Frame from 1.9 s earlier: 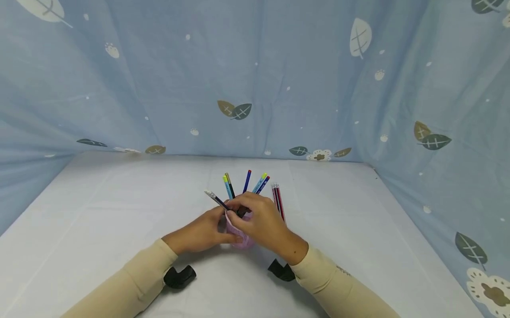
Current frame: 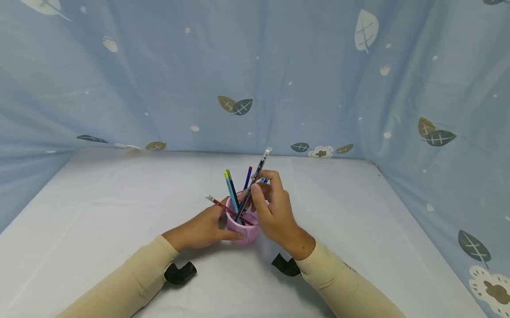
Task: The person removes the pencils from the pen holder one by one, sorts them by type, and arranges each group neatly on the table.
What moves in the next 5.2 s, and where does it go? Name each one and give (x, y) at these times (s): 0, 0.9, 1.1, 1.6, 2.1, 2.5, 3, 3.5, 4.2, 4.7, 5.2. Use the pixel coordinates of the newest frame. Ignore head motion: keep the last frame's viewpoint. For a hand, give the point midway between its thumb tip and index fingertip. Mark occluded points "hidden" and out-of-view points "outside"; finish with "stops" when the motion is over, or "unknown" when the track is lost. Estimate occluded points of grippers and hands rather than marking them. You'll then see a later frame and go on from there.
dark striped pencil with white eraser: (252, 185) (259, 180) (262, 174) (275, 172) (282, 180) (291, 176) (287, 180) (286, 185) (284, 196) (284, 204) (286, 208)
right hand: (250, 184) (257, 176) (264, 170) (281, 168) (288, 175) (297, 169) (292, 169) (289, 174) (284, 184) (282, 193) (283, 197)

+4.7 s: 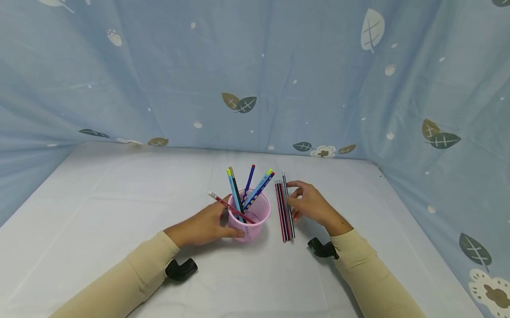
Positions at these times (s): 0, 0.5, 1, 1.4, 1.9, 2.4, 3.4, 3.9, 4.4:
right hand: (284, 193) (286, 197) (286, 199) (285, 199) (283, 198) (284, 190) (247, 201) (231, 208) (228, 214)

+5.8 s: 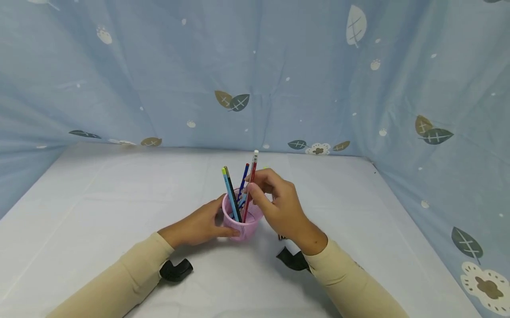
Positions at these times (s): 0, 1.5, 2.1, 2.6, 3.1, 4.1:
red striped pencil with white eraser: (250, 186) (283, 174) (281, 190) (283, 197) (286, 202) (287, 207)
right hand: (245, 185) (283, 152) (278, 166) (279, 174) (280, 181) (280, 188)

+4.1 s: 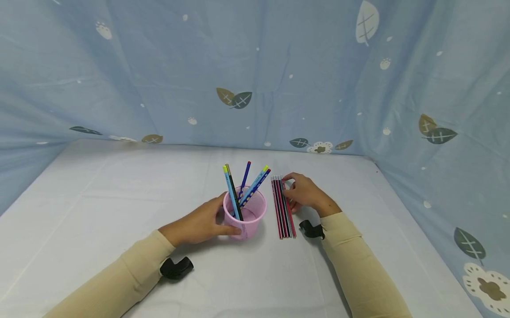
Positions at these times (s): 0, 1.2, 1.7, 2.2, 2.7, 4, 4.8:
red striped pencil with white eraser: (288, 206) (284, 192) stops
left hand: (240, 213) (239, 214) (240, 213) (240, 212) (241, 212) (230, 182) (232, 185)
right hand: (281, 186) (265, 181) (243, 195) (240, 201) stops

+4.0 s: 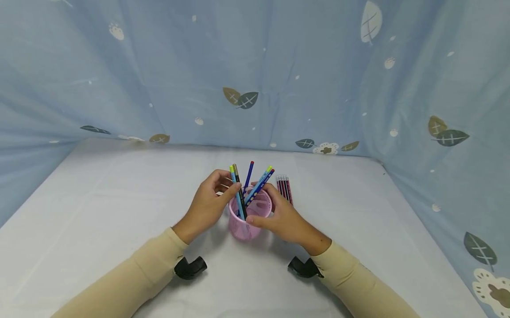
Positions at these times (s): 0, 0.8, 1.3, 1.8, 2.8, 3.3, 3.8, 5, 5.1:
light blue pencil with yellow end: (237, 193) (239, 192) (239, 193) (238, 192) (227, 185) (215, 174) (207, 173) (217, 204) (217, 206)
left hand: (236, 182) (238, 185) (238, 185) (234, 180) (218, 166) (201, 151) (197, 146) (216, 175) (216, 178)

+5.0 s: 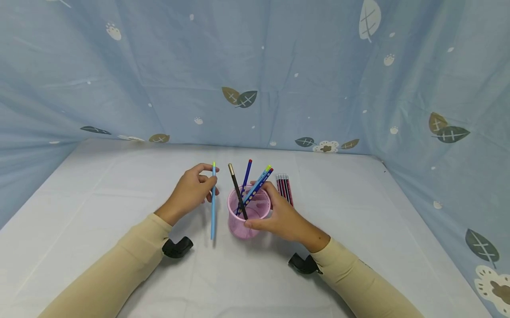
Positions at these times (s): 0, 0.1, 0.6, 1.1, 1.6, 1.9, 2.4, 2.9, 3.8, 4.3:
light blue pencil with yellow end: (214, 201) (214, 203) (216, 215) (215, 220) (212, 222) (213, 222) (205, 225) stops
left hand: (215, 174) (215, 176) (214, 186) (214, 193) (211, 194) (212, 193) (212, 189) (220, 177) (237, 186) (237, 190)

